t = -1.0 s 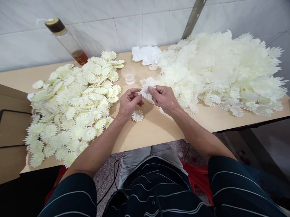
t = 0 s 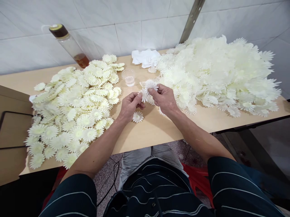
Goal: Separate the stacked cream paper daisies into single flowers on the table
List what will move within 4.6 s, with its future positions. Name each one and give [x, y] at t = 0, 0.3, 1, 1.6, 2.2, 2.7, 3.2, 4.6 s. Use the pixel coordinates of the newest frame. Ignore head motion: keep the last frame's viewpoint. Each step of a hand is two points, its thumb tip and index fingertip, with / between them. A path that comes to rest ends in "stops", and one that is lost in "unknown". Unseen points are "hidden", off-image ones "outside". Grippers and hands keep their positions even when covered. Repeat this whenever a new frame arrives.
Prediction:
thin cream paper daisy stack: [148, 92] [148, 92] [193, 66] hidden hidden hidden hidden hidden
cream paper daisy stack: [138, 117] [138, 117] [138, 117] [141, 105] [147, 97] [147, 99] [143, 94] [135, 92]
left hand: [145, 93]/[141, 98] [148, 98]/[143, 98] [142, 105]/[141, 99] [143, 104]/[138, 104] [142, 91]/[139, 95] [142, 93]/[143, 98] [144, 92]/[139, 97] [136, 87]/[132, 98]
right hand: [146, 87]/[152, 92] [147, 86]/[153, 92] [172, 65]/[172, 72] [139, 97]/[142, 97] [139, 93]/[153, 101] [141, 91]/[152, 103] [138, 96]/[152, 103] [142, 94]/[153, 103]

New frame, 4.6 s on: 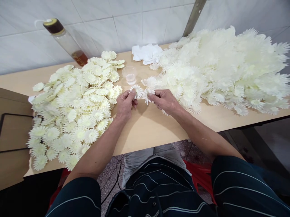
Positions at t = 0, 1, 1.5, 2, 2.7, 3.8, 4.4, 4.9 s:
cream paper daisy stack: [136, 92] [139, 106] [138, 111] [136, 110] [136, 107] [142, 116] [141, 112] [135, 109]
cream paper daisy: [148, 96] [150, 96] [148, 95] [147, 95] [155, 91] [166, 82] [176, 75] hidden
left hand: [138, 86]/[133, 97] [147, 96]/[144, 97] [150, 94]/[145, 102] [148, 92]/[143, 101] [143, 91]/[140, 99] [151, 104]/[150, 103] [152, 99]/[147, 101] [149, 91]/[142, 99]
right hand: [144, 94]/[156, 102] [148, 89]/[156, 99] [146, 93]/[151, 96] [145, 94]/[150, 95] [153, 82]/[159, 90] [163, 73]/[168, 83] [175, 73]/[175, 75] [143, 96]/[146, 95]

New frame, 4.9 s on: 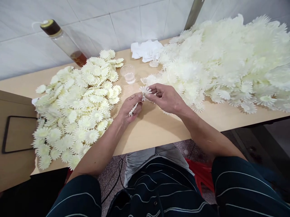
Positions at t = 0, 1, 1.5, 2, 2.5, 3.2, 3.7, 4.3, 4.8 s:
cream paper daisy stack: [133, 110] [137, 106] [143, 94] [144, 93] [147, 95] [146, 96] [145, 97] [142, 98] [136, 94]
left hand: [148, 90]/[142, 99] [135, 87]/[135, 93] [130, 83]/[140, 92] [144, 91]/[141, 93] [148, 94]/[143, 96] [141, 89]/[141, 95] [146, 93]/[141, 97] [139, 88]/[136, 94] [137, 86]/[134, 94]
right hand: [142, 96]/[145, 94] [137, 106]/[141, 107] [147, 92]/[148, 93] [147, 94]/[148, 95] [138, 95]/[152, 101] [142, 90]/[153, 102] [139, 98]/[154, 103] [141, 103]/[154, 105] [142, 96]/[154, 102]

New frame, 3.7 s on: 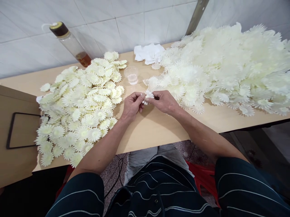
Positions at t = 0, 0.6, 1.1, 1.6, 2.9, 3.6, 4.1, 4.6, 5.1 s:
cream paper daisy stack: [148, 97] [145, 98] [139, 94] [137, 94] [147, 104] [146, 102] [145, 103] [142, 100] [142, 100]
cream paper daisy: hidden hidden [147, 96] [151, 95] [150, 92] [150, 93] [150, 94] [160, 84] [162, 84]
left hand: [149, 94]/[143, 98] [142, 88]/[139, 94] [139, 87]/[136, 94] [138, 85]/[134, 94] [152, 96]/[146, 99] [151, 95]/[146, 98] [148, 96]/[145, 99] [144, 92]/[141, 95] [144, 93]/[142, 95]
right hand: [142, 98]/[156, 103] [143, 103]/[155, 105] [145, 96]/[156, 102] [149, 92]/[159, 99] [149, 87]/[160, 98] [151, 90]/[155, 97] [151, 89]/[155, 98] [159, 82]/[164, 87] [158, 84]/[167, 86]

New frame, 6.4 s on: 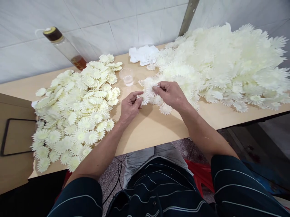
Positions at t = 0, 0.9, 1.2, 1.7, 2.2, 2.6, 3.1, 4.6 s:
cream paper daisy: hidden hidden hidden hidden hidden [153, 85] [170, 69] hidden
left hand: [146, 96]/[143, 93] [145, 94]/[139, 93] [142, 92]/[138, 93] [140, 91]/[138, 95] [145, 96]/[140, 100] [144, 94]/[138, 100] [145, 94]/[141, 100] [116, 95]/[120, 92]
right hand: [150, 86]/[157, 96] [138, 97]/[145, 99] [141, 93]/[152, 100] [144, 87]/[159, 97] [145, 90]/[154, 99] [151, 81]/[158, 90] [175, 64]/[176, 81] [142, 105]/[138, 104]

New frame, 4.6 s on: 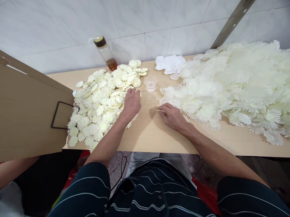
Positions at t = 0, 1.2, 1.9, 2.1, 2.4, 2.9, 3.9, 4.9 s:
cream paper daisy stack: hidden hidden [129, 123] [130, 121] [130, 121] [130, 120] [147, 96] [147, 103]
left hand: [137, 97]/[141, 95] [149, 123]/[149, 125] [129, 128]/[129, 120] [130, 124]/[131, 121] [132, 126]/[134, 123] [124, 121]/[127, 120] [147, 97]/[149, 96] [143, 94]/[143, 104]
right hand: [160, 111]/[156, 109] [136, 102]/[137, 105] [137, 102]/[140, 106] [138, 102]/[141, 107] [137, 101]/[141, 105] [137, 101]/[140, 102] [147, 88]/[149, 97] [145, 104]/[146, 105]

